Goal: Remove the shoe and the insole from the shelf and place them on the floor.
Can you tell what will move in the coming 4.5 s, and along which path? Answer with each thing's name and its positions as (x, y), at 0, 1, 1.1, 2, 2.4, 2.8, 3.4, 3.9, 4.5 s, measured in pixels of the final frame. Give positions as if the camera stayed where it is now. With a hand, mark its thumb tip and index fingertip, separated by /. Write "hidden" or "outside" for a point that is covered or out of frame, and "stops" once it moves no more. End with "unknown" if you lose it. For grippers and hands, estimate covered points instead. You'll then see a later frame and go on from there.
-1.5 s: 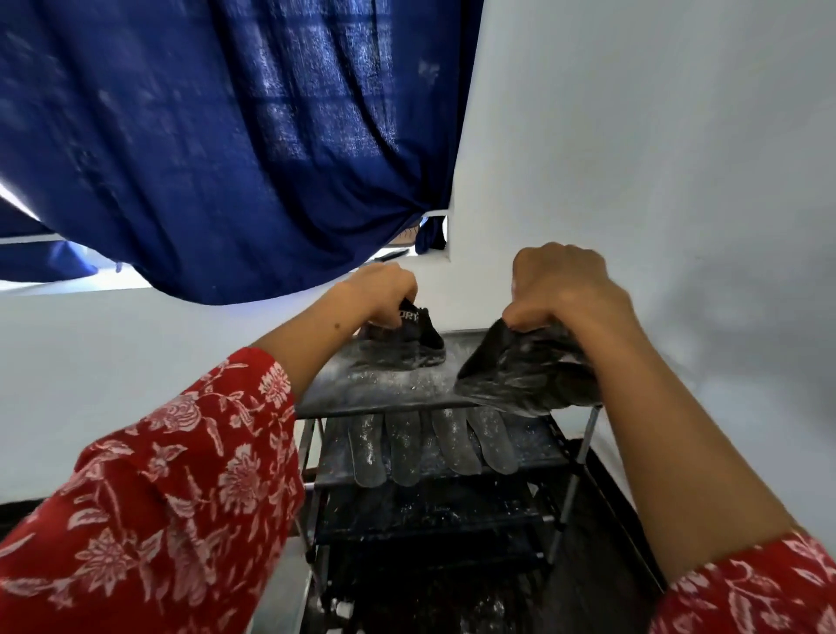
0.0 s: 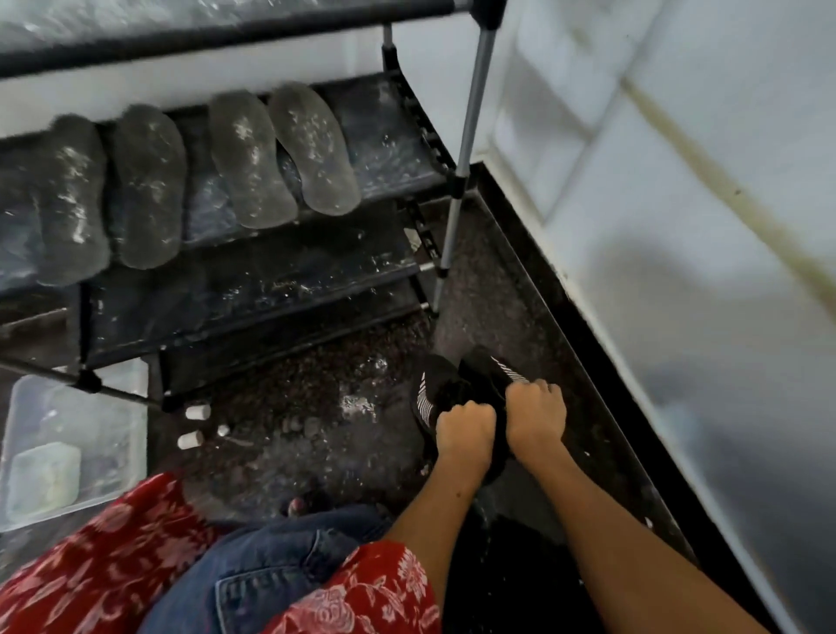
black sneaker with white stripes: (441, 399) (448, 423) (449, 423) (426, 416) stops
black sneaker with white stripes: (495, 376) (504, 413) (504, 413) hidden hidden hidden hidden hidden (486, 408)
dark grey insole: (72, 200) (72, 200) (72, 200) (72, 200) (72, 200) (58, 208) (48, 215) (31, 288) (144, 470)
dark grey insole: (150, 187) (150, 187) (150, 187) (150, 187) (150, 187) (131, 192) (122, 204) (83, 278) (177, 465)
left hand: (475, 418)/(480, 417) (508, 498)/(499, 491) (504, 493)/(496, 488) (158, 333)/(175, 315) outside/(4, 265) (37, 232)/(29, 247) (32, 257)/(19, 245) (22, 350)/(26, 323) (145, 518)/(136, 509)
right hand: (520, 397)/(510, 398) (519, 495)/(513, 477) (524, 495)/(516, 474) (247, 294)/(220, 299) (178, 216)/(168, 224) (177, 210)/(192, 211) (167, 218)/(195, 201) (170, 304)/(173, 292) (262, 458)/(251, 461)

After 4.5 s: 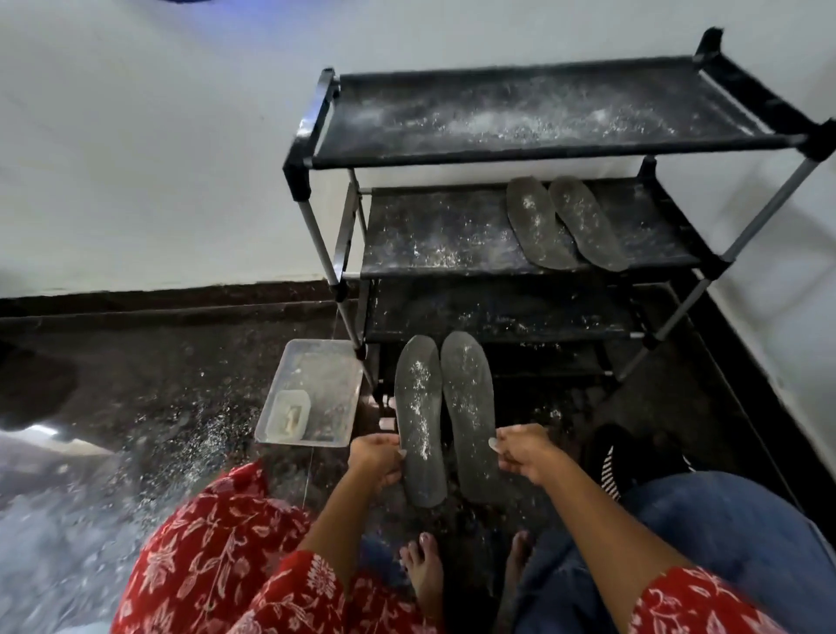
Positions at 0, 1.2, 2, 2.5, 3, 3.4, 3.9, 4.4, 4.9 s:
dark grey insole: (419, 418) (434, 468) (436, 453) stops
dark grey insole: (472, 416) (469, 448) (486, 435) stops
dark grey insole: (538, 224) (538, 224) (538, 224) (538, 224) (538, 228) (542, 226) (546, 260) (519, 414) (519, 474)
dark grey insole: (588, 224) (588, 224) (588, 224) (588, 224) (584, 229) (590, 223) (616, 261) (573, 413) (562, 473)
left hand: (403, 457)/(403, 446) (421, 490)/(423, 483) (436, 382)/(443, 382) (518, 236)/(524, 233) (538, 245)/(512, 239) (532, 249)/(529, 242) (532, 299)/(531, 290) (501, 441)/(500, 434) (502, 492)/(502, 487)
right hand: (492, 445)/(489, 442) (487, 491)/(491, 486) (633, 372)/(654, 383) (627, 233)/(625, 234) (601, 247)/(611, 243) (610, 247)/(614, 242) (638, 306)/(631, 298) (593, 449)/(594, 443) (581, 489)/(583, 487)

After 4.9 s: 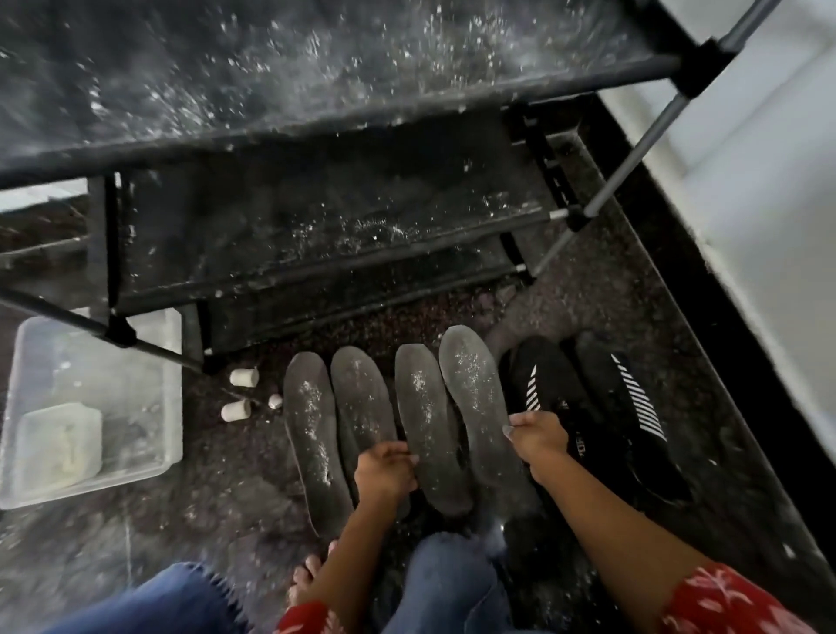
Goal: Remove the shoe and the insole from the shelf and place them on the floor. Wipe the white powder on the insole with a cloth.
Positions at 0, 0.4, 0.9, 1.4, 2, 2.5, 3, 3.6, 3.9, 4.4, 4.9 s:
dark grey insole: (428, 426) (428, 433) (403, 387) stops
dark grey insole: (481, 408) (479, 415) (470, 384) stops
small off-white cloth: (67, 450) (67, 450) (67, 450) (67, 450) (67, 450) (67, 450) (59, 441) outside (46, 392) (325, 391) (331, 467)
left hand: (410, 460)/(409, 454) (421, 472)/(417, 462) (400, 463)/(412, 468) (1, 395)/(43, 407) outside outside outside outside outside/(11, 380) (247, 390)/(247, 414) (287, 422)/(296, 450)
right hand: (505, 426)/(507, 422) (519, 438)/(508, 443) (528, 433)/(526, 428) (363, 271)/(393, 288) outside (47, 447)/(49, 449) (65, 476)/(62, 455) outside/(2, 431) (38, 400)/(43, 380) (300, 392)/(320, 394) (321, 457)/(333, 467)

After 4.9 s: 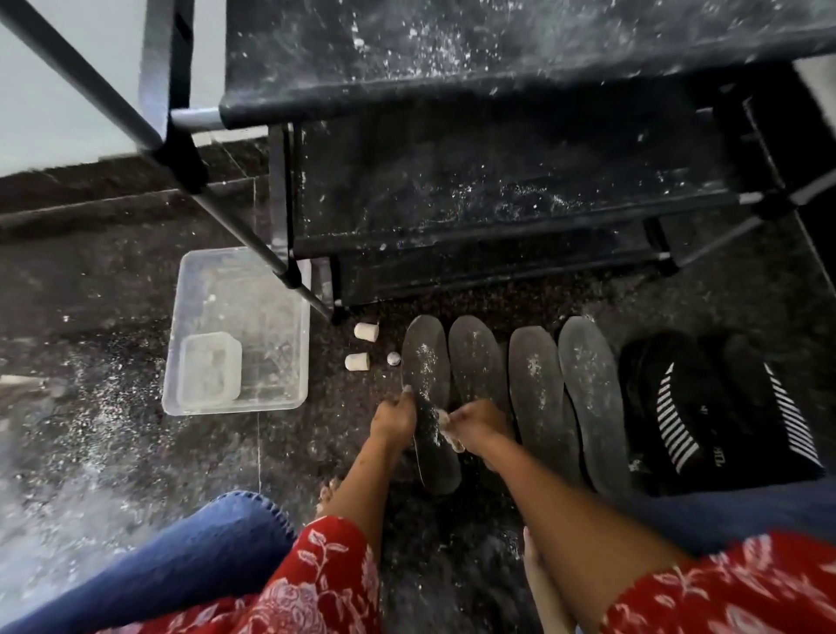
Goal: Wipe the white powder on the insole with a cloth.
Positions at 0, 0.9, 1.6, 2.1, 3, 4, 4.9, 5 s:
dark grey insole: (428, 399) (452, 388) (453, 386) (461, 324) (531, 506) outside (454, 597) (450, 580)
small off-white cloth: (448, 430) (491, 418) (651, 514) (689, 446) hidden hidden hidden hidden
left hand: (410, 381)/(409, 408) (411, 415)/(417, 415) (80, 157)/(430, 268) outside unknown
right hand: (440, 419)/(448, 431) (492, 404)/(492, 399) (619, 558)/(570, 462) (613, 463)/(594, 399) unknown

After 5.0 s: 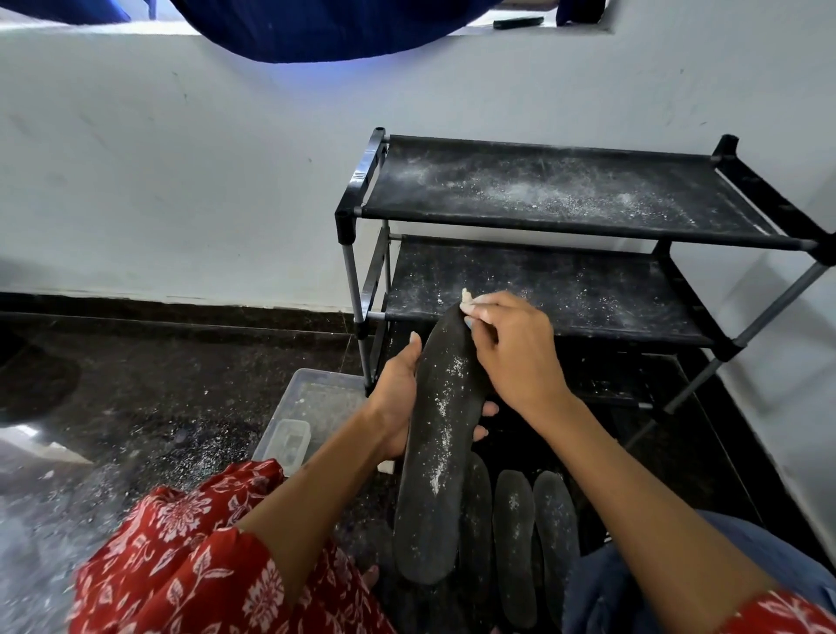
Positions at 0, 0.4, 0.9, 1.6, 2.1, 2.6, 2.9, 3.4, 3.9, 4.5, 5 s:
dark grey insole: (440, 442) (441, 436) (437, 435) (417, 426) (413, 428) (414, 434) (412, 425) (411, 407) (411, 408) (403, 403) (403, 397)
small off-white cloth: (466, 302) (466, 314) (460, 304) (430, 354) (435, 325) (438, 349) (426, 354) (415, 359) (392, 361) (384, 380) (408, 357)
left hand: (425, 333)/(492, 375) (425, 329)/(491, 363) (419, 328)/(482, 365) (392, 321)/(457, 360) (386, 326)/(456, 365) (387, 331)/(457, 369) (387, 328)/(449, 361) (385, 329)/(445, 365) (385, 332)/(439, 364) (373, 330)/(430, 359) (368, 327)/(432, 355)
right hand: (472, 317)/(463, 307) (468, 322)/(464, 305) (463, 312)/(455, 310) (439, 359)/(424, 358) (445, 334)/(432, 331) (455, 348)/(434, 343) (435, 360)/(419, 357) (429, 367)/(412, 366) (409, 374)/(388, 369) (405, 386)/(383, 383) (425, 364)/(415, 371)

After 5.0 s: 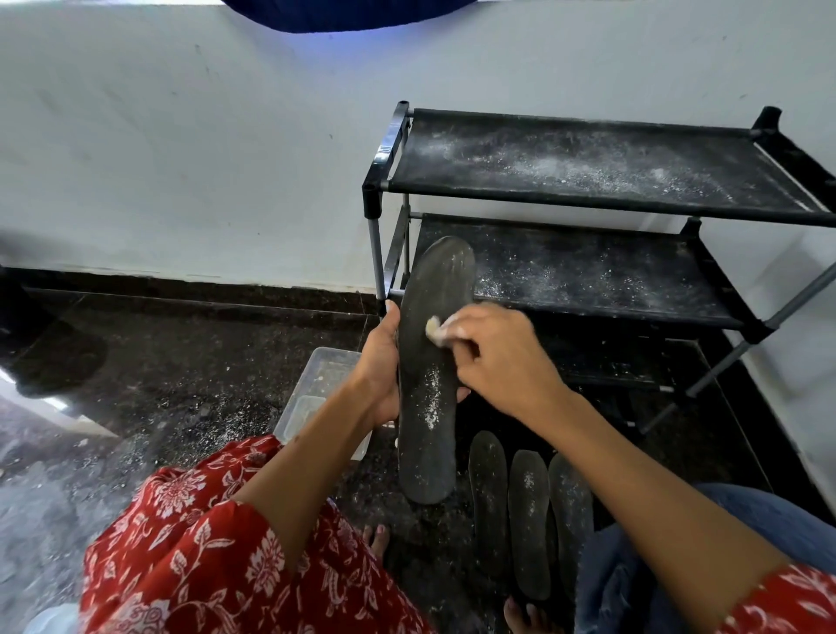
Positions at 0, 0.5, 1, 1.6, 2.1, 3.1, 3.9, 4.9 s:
dark grey insole: (430, 370) (430, 371) (429, 358) (433, 352) (439, 348) (440, 331) (431, 339) (437, 297)
small off-white cloth: (436, 331) (448, 309) (433, 333) (442, 319) (444, 327) (405, 381) (439, 334) (419, 349)
left hand: (395, 301)/(459, 330) (395, 293)/(468, 337) (400, 290)/(467, 331) (413, 298)/(465, 337) (410, 292)/(479, 332) (404, 297)/(457, 328) (402, 290)/(460, 323) (400, 296)/(457, 316)
right hand: (453, 337)/(442, 344) (458, 319)/(451, 329) (442, 345)/(435, 345) (452, 329)/(443, 329) (452, 335)/(445, 336) (422, 391)/(399, 390) (449, 337)/(444, 348) (437, 369)/(423, 364)

